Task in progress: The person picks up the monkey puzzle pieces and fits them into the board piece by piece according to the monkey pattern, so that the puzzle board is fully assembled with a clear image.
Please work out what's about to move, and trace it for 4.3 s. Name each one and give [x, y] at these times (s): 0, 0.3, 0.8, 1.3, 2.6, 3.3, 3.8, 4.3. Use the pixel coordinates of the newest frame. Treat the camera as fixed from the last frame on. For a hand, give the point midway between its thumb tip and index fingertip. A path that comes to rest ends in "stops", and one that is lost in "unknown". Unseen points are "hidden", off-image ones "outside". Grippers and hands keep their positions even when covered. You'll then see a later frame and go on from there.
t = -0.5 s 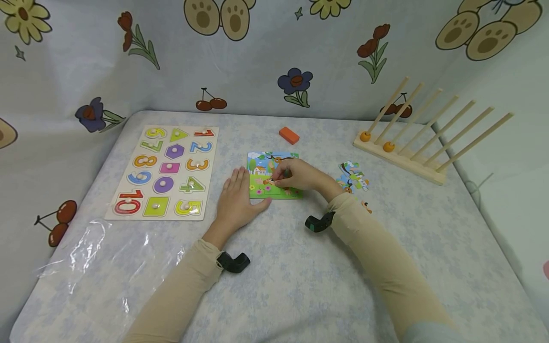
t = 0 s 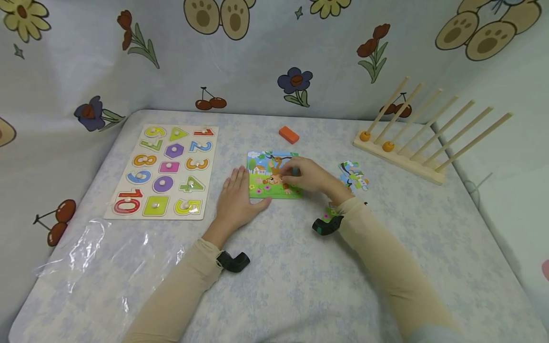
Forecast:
green puzzle piece with monkey face and hand: [279, 183] [283, 184] [284, 185] [284, 186] [285, 185] stops
right hand: [284, 178] [292, 180] [293, 185] [291, 187] [292, 187] [296, 188] [296, 189] [300, 186]

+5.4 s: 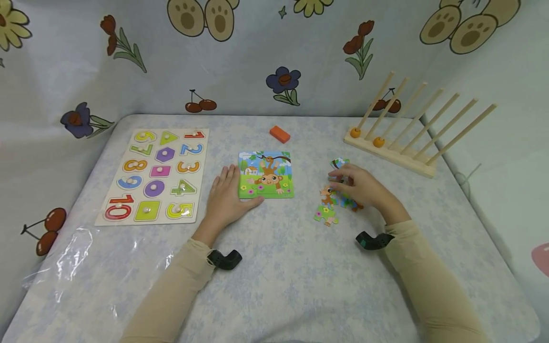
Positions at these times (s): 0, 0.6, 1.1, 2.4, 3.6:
blue-green puzzle piece with monkey body: [348, 202] [348, 202] [348, 203] [342, 178] [316, 179]
right hand: [333, 181] [345, 182] [359, 202] [341, 179] [315, 178]

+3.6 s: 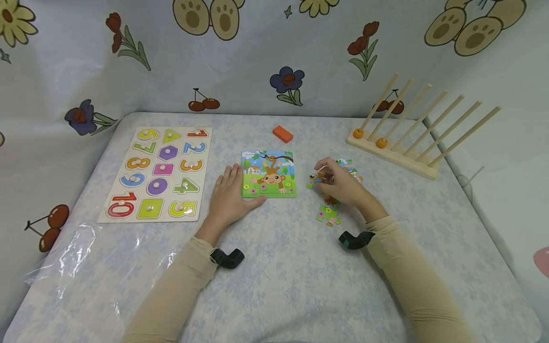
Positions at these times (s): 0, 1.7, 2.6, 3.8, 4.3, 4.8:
blue-green puzzle piece with monkey body: [319, 179] [298, 168] [281, 168] stops
right hand: [318, 179] [304, 162] [280, 162] [283, 168] stops

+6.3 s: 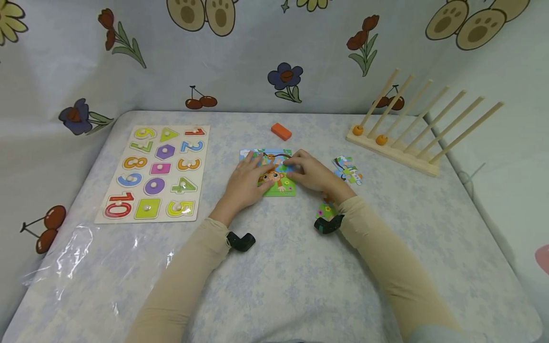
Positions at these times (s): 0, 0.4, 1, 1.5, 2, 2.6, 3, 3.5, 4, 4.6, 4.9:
left hand: [278, 173] [279, 176] [279, 177] [279, 177] [275, 175] [256, 181] unknown
right hand: [288, 169] [288, 171] [287, 176] [287, 180] [289, 182] [321, 163] [347, 160] [346, 168] [359, 165] [346, 159] [346, 160]

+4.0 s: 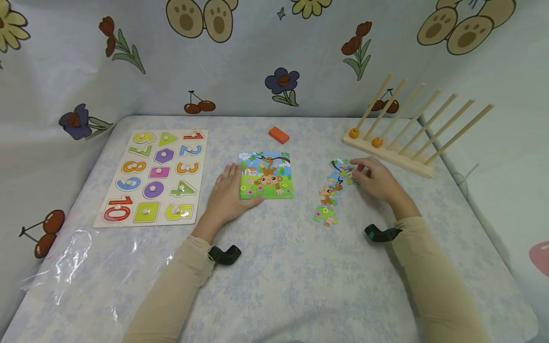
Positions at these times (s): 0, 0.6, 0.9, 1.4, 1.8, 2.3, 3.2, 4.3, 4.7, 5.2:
blue puzzle piece with branch and leaves: [341, 165] [338, 164] [340, 164] [340, 156] [331, 152] [323, 151] [292, 150] [279, 158] stops
right hand: [355, 166] [342, 161] [342, 162] [341, 155] [332, 152] [327, 151] [295, 150] [283, 158] stops

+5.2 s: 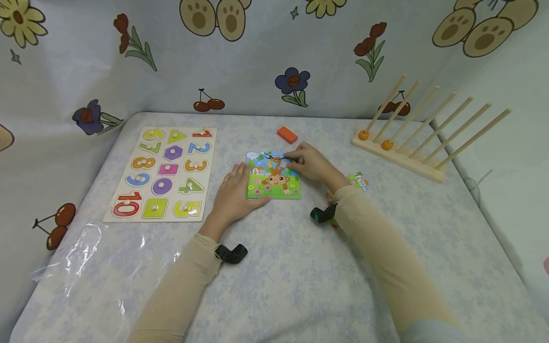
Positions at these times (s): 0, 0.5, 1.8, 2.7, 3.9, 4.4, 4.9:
puzzle piece with white house and greenery: [359, 181] [359, 181] [359, 181] [359, 181] [359, 172] [345, 167] [321, 161]
right hand: [289, 160] [288, 161] [297, 165] [370, 170] [369, 168] [353, 160] [330, 156]

